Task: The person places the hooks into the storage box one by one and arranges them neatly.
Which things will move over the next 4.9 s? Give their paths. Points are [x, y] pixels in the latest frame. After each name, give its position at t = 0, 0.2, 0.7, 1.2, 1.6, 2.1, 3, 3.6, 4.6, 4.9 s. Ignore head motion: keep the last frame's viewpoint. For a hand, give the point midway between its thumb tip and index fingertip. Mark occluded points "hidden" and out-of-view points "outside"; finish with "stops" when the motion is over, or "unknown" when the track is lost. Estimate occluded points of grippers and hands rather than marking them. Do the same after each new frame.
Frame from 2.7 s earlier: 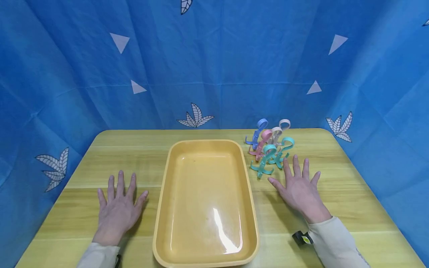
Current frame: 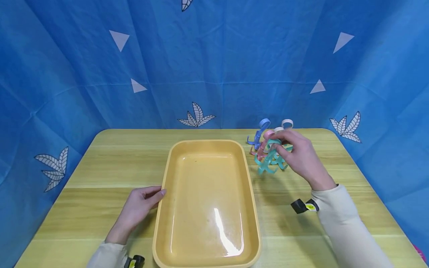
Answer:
teal four-prong plastic hook: [269, 158] [271, 156] [275, 151] [265, 153] [249, 152] [238, 155] [215, 177] [204, 170] [200, 173] [200, 173]
left hand: [167, 187] [167, 188] [167, 189] [167, 189] [167, 189] [167, 190] [173, 212] stops
right hand: [273, 142] [273, 141] [278, 135] [268, 136] [251, 135] [236, 139] [211, 161] [199, 156] [205, 155] [217, 157]

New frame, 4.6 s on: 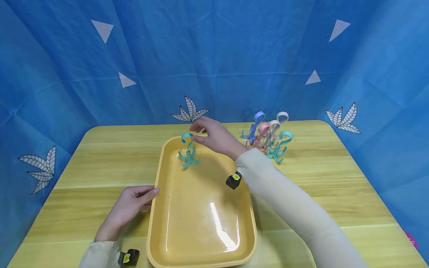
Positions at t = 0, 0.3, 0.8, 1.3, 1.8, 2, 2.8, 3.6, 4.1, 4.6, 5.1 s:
teal four-prong plastic hook: [280, 147] [280, 147] [280, 147] [280, 147] [280, 147] [280, 147] [279, 147] [283, 150] [286, 151] [286, 153] [275, 153]
right hand: [193, 135] [203, 137] [228, 139] [253, 135] [277, 133] [285, 131] [287, 133] [288, 133] [292, 133] [292, 135] [281, 135]

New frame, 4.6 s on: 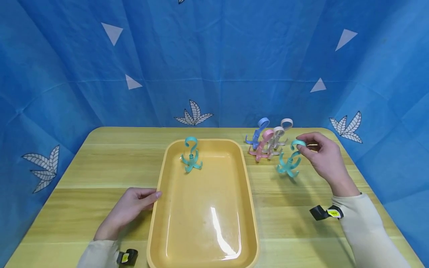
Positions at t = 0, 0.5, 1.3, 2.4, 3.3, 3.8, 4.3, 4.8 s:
teal four-prong plastic hook: [291, 159] [279, 159] [265, 146] [244, 142] [222, 148] [219, 152] stops
right hand: [297, 141] [285, 141] [269, 128] [246, 125] [222, 130] [218, 137] stops

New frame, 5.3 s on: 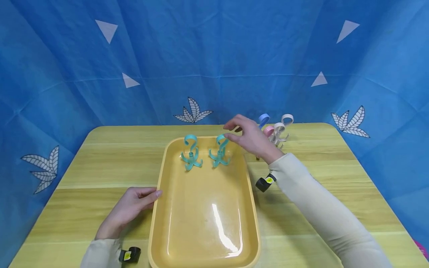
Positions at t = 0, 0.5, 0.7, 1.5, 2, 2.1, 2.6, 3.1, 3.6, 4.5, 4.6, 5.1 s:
white four-prong plastic hook: [282, 128] [282, 128] [282, 128] [282, 128] [282, 128] [282, 128] [282, 128] [285, 130] [286, 130] [298, 129] [299, 129] [304, 133]
right hand: [226, 133] [236, 131] [245, 128] [278, 118] [288, 113] [288, 113] [290, 114] [288, 118] [290, 118] [304, 110] [305, 110] [310, 114]

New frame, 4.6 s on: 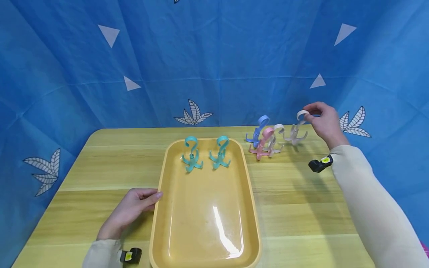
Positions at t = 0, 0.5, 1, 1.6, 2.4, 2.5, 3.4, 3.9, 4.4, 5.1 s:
white four-prong plastic hook: [296, 130] [300, 133] [306, 141] [304, 152] [295, 160] [293, 160] [265, 162] [242, 160] [227, 164] [208, 173]
right hand: [304, 111] [309, 114] [314, 125] [312, 136] [302, 144] [300, 144] [267, 147] [243, 144] [227, 149] [204, 159]

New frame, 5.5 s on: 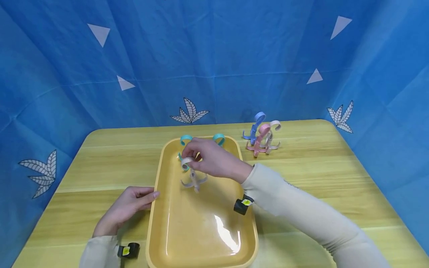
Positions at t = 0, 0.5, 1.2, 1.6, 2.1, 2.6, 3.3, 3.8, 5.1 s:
cream four-prong plastic hook: [270, 137] [270, 137] [270, 137] [270, 137] [270, 137] [270, 137] [270, 137] [273, 133] [288, 131]
right hand: [188, 161] [188, 164] [198, 160] [214, 151] [245, 135] [271, 124] [281, 121] [278, 122] [296, 118]

